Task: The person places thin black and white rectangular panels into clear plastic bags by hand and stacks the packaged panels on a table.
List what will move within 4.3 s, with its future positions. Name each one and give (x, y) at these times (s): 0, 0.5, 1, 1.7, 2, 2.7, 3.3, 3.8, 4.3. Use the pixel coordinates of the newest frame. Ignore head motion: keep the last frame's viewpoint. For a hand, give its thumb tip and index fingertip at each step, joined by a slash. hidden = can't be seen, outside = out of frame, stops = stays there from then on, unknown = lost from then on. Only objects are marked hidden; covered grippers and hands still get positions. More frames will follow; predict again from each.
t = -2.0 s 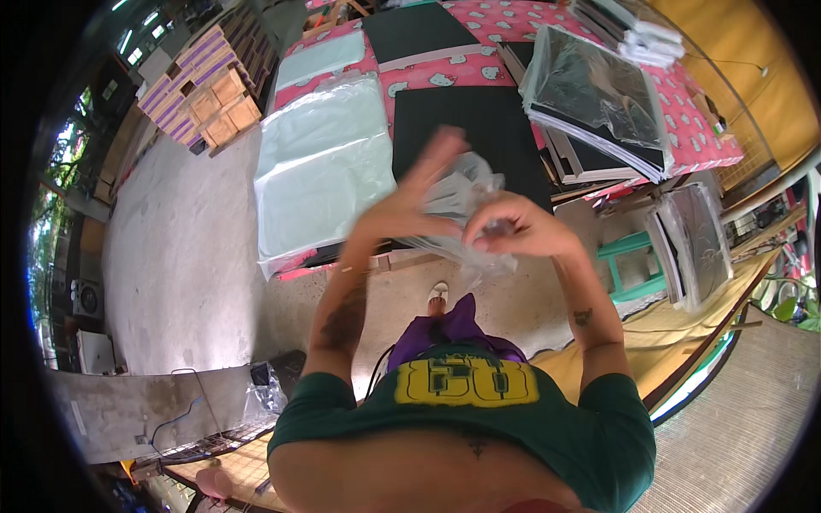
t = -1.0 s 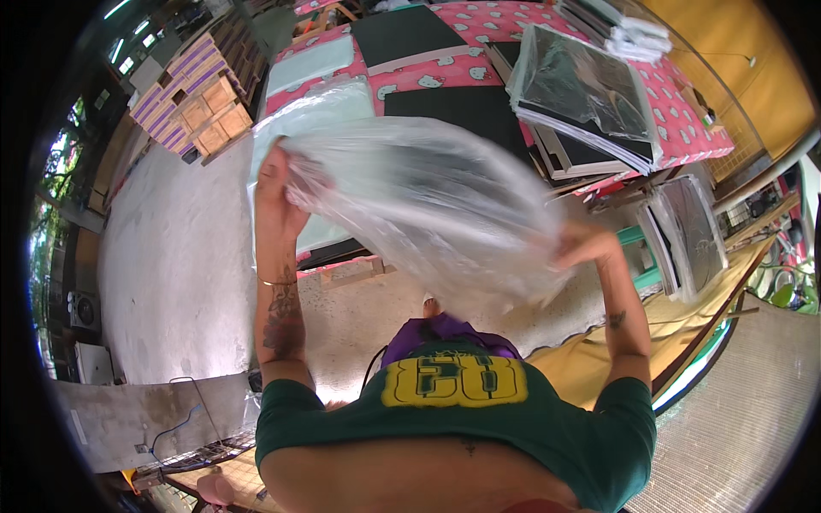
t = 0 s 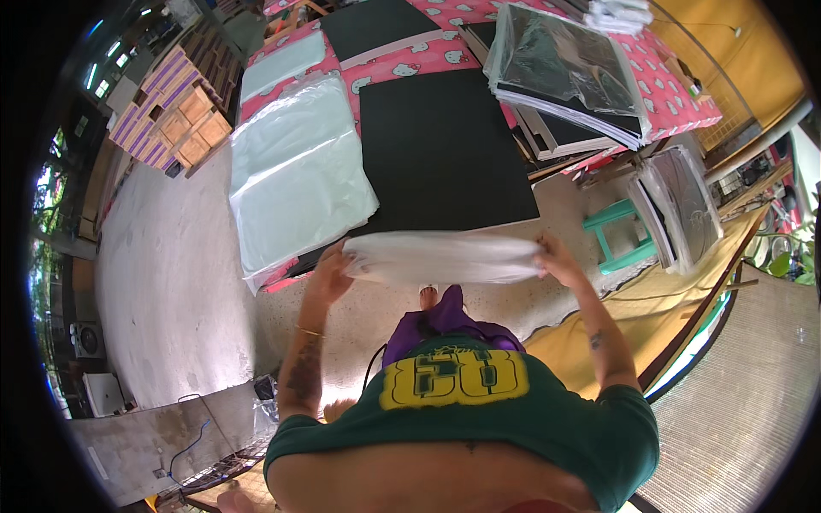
clear plastic bag: (443, 258) (459, 241) (397, 13) (418, 58) (553, 41) (566, 68) stops
black and white panel: (443, 151) (444, 156) (398, 78) (419, 56) (554, 41) (566, 68) stops
clear plastic bag: hidden hidden hidden hidden hidden hidden (301, 170) (439, 139) (522, 152)
clear plastic bag: hidden hidden hidden hidden hidden hidden hidden (289, 173) (277, 155)
left hand: (355, 261)/(363, 244) (375, 259)/(373, 248) (226, 86)/(231, 68) (349, 163)/(342, 152) (467, 73)/(470, 77) (350, 173)/(344, 171) (328, 169)/(326, 166) (224, 186)/(228, 196) (414, 145)/(406, 130)
right hand: (540, 257)/(534, 234) (549, 236)/(547, 214) (586, 26)/(575, 8) (532, 162)/(531, 165) (631, 103)/(628, 105) (557, 128)/(562, 114) (349, 179)/(342, 180) (592, 144)/(588, 152) (520, 136)/(525, 132)

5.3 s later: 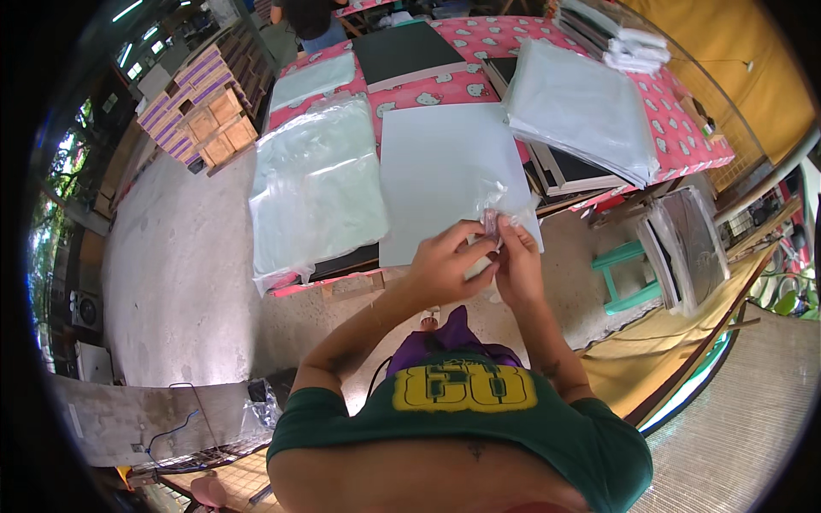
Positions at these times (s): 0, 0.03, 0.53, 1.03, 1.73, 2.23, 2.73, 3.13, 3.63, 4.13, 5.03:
clear plastic bag: (494, 218) (490, 224) (463, 222) (492, 228) (458, 242) (481, 254) (470, 276) (456, 277) (452, 276) (440, 55) (567, 70)
black and white panel: (449, 177) (449, 177) (449, 177) (449, 177) (449, 177) (449, 177) (449, 177) (449, 177) (448, 215) (446, 79) (565, 78)
left hand: (480, 236)/(480, 220) (486, 245)/(486, 228) (373, 187)/(379, 182) (454, 200)/(473, 180) (326, 260)/(350, 227) (384, 255)/(392, 259) (366, 286)/(371, 285) (373, 277)/(373, 263) (353, 266)/(355, 257) (325, 108)/(332, 98) (478, 89)/(483, 94)
right hand: (508, 219)/(490, 216) (504, 218)/(488, 215) (551, 210)/(527, 198) (553, 220)/(559, 209) (589, 226)/(571, 230) (597, 216)/(586, 222) (589, 244)/(566, 239) (544, 273)/(542, 255) (553, 276)/(553, 257) (579, 99)/(568, 86) (635, 128)/(630, 131)

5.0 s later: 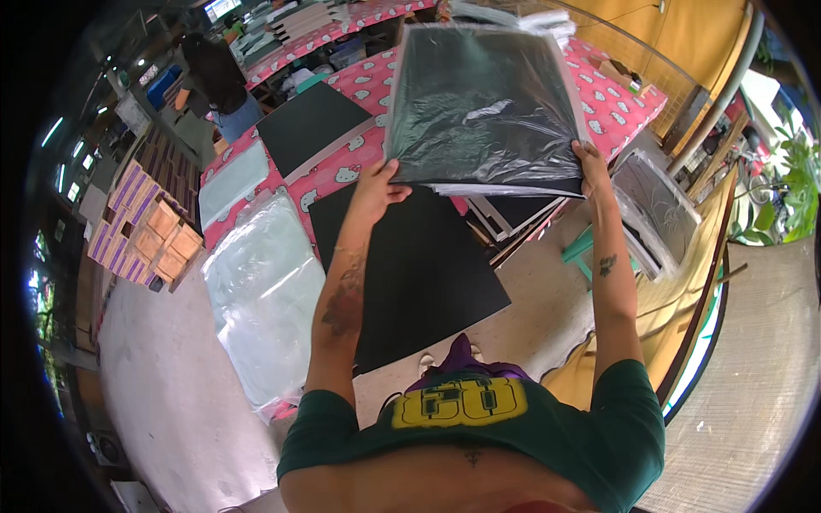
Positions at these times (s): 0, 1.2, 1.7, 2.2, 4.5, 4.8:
clear plastic bag: (485, 109) (496, 142) stops
black and white panel: (485, 115) (498, 147) stops
clear plastic bag: hidden (314, 319) (360, 309) (383, 283) (503, 329) (465, 350)
left hand: (395, 163)/(402, 165) (293, 287)/(288, 287) (315, 277)/(293, 260) (306, 303)/(317, 290) (405, 393)/(412, 379) (341, 389)/(369, 377)
right hand: (573, 141)/(568, 144) (334, 324)/(325, 295) (385, 267)/(386, 244) (461, 217)/(457, 204) (604, 230)/(561, 229) (580, 243)/(552, 238)

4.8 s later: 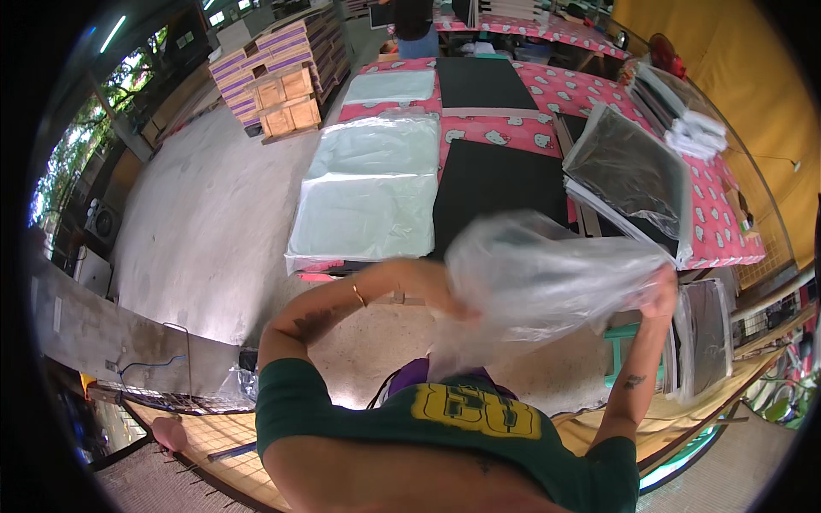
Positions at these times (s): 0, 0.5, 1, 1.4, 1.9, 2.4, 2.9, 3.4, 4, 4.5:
clear plastic bag: (545, 282) (475, 295) (482, 307) (486, 308) (487, 307) (529, 71) (525, 115) (562, 124) (649, 177) (646, 172)
black and white panel: (500, 199) (500, 199) (500, 199) (500, 199) (506, 219) (510, 133) (524, 120) (558, 130) (646, 181) (645, 175)
left hand: (455, 227)/(477, 239) (387, 223)/(403, 233) (396, 272)/(402, 273) (413, 297)/(409, 294) (409, 294)/(411, 270) (355, 87)/(365, 70) (425, 167)/(427, 169) (460, 145)/(461, 142) (583, 168)/(580, 163) (566, 174)/(568, 166)
right hand: (658, 271)/(639, 258) (568, 347)/(548, 342) (558, 341)/(557, 326) (558, 323)/(572, 296) (568, 331)/(577, 306) (669, 156)/(662, 138) (598, 214)/(594, 210) (596, 229)/(604, 227) (681, 231)/(686, 228) (632, 233)/(642, 218)

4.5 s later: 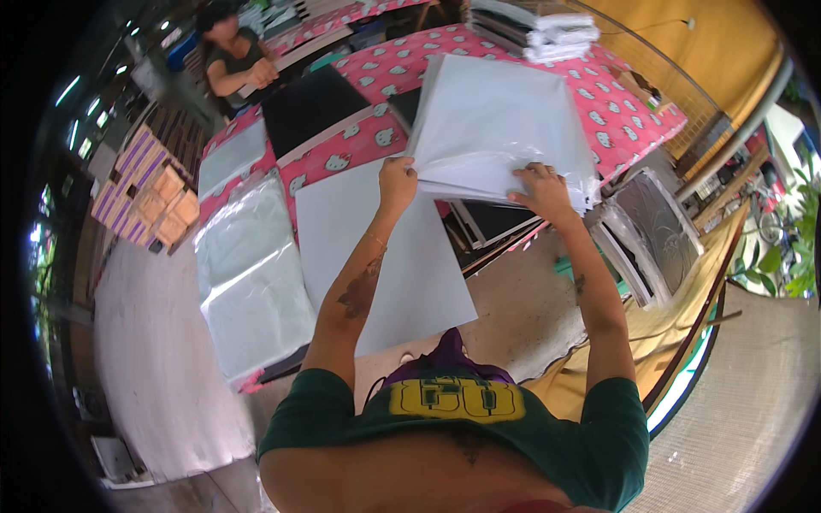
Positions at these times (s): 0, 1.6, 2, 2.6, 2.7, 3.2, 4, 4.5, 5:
clear plastic bag: hidden (337, 305) (482, 277) (358, 347) (333, 346) (329, 348) (394, 353) (341, 262) (409, 374)
clear plastic bag: hidden hidden (192, 294) (231, 342) hidden hidden hidden hidden hidden
left hand: (408, 174)/(408, 163) (257, 302)/(259, 301) (138, 322)/(137, 322) (308, 309)/(309, 308) (294, 308)/(294, 307) (294, 316)/(289, 313) (318, 363)/(330, 363) (270, 324)/(254, 301) (296, 398)/(292, 395)
right hand: (513, 198)/(518, 174) (422, 277)/(403, 274) (615, 236)/(603, 223) (390, 319)/(386, 304) (394, 324)/(387, 305) (371, 336)/(366, 306) (448, 308)/(442, 295) (472, 272)/(470, 243) (538, 277)/(510, 276)

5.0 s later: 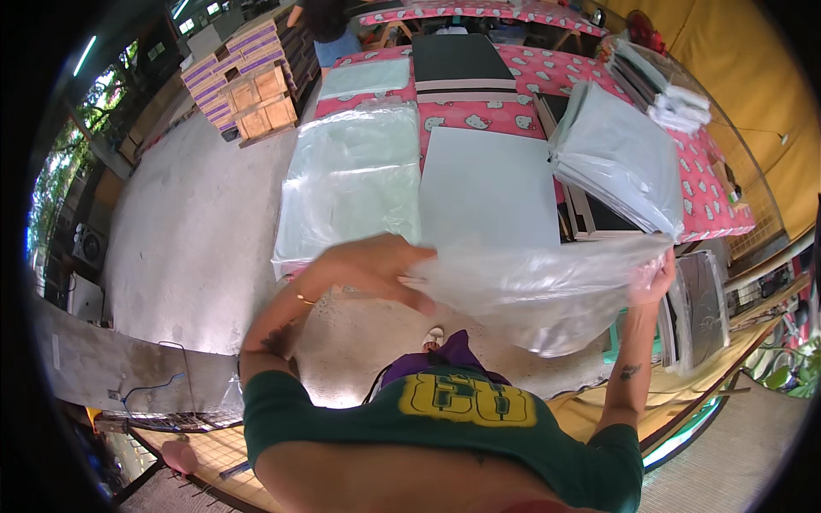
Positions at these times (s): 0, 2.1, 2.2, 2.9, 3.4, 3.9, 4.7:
clear plastic bag: (539, 289) (491, 310) (450, 316) (481, 302) (508, 85) (532, 112) (623, 152)
black and white panel: (489, 199) (489, 199) (489, 199) (483, 243) (504, 107) (529, 125) (623, 158)
left hand: (408, 274)/(401, 272) (352, 257)/(363, 253) (371, 260)/(379, 250) (370, 268)/(376, 250) (388, 119)/(397, 114) (454, 162)/(452, 163) (438, 167)/(438, 154)
right hand: (652, 254)/(632, 247) (571, 337)/(554, 332) (547, 351)/(539, 343) (592, 315)/(594, 288) (613, 160)/(605, 149) (590, 208)/(598, 205) (675, 207)/(690, 210)

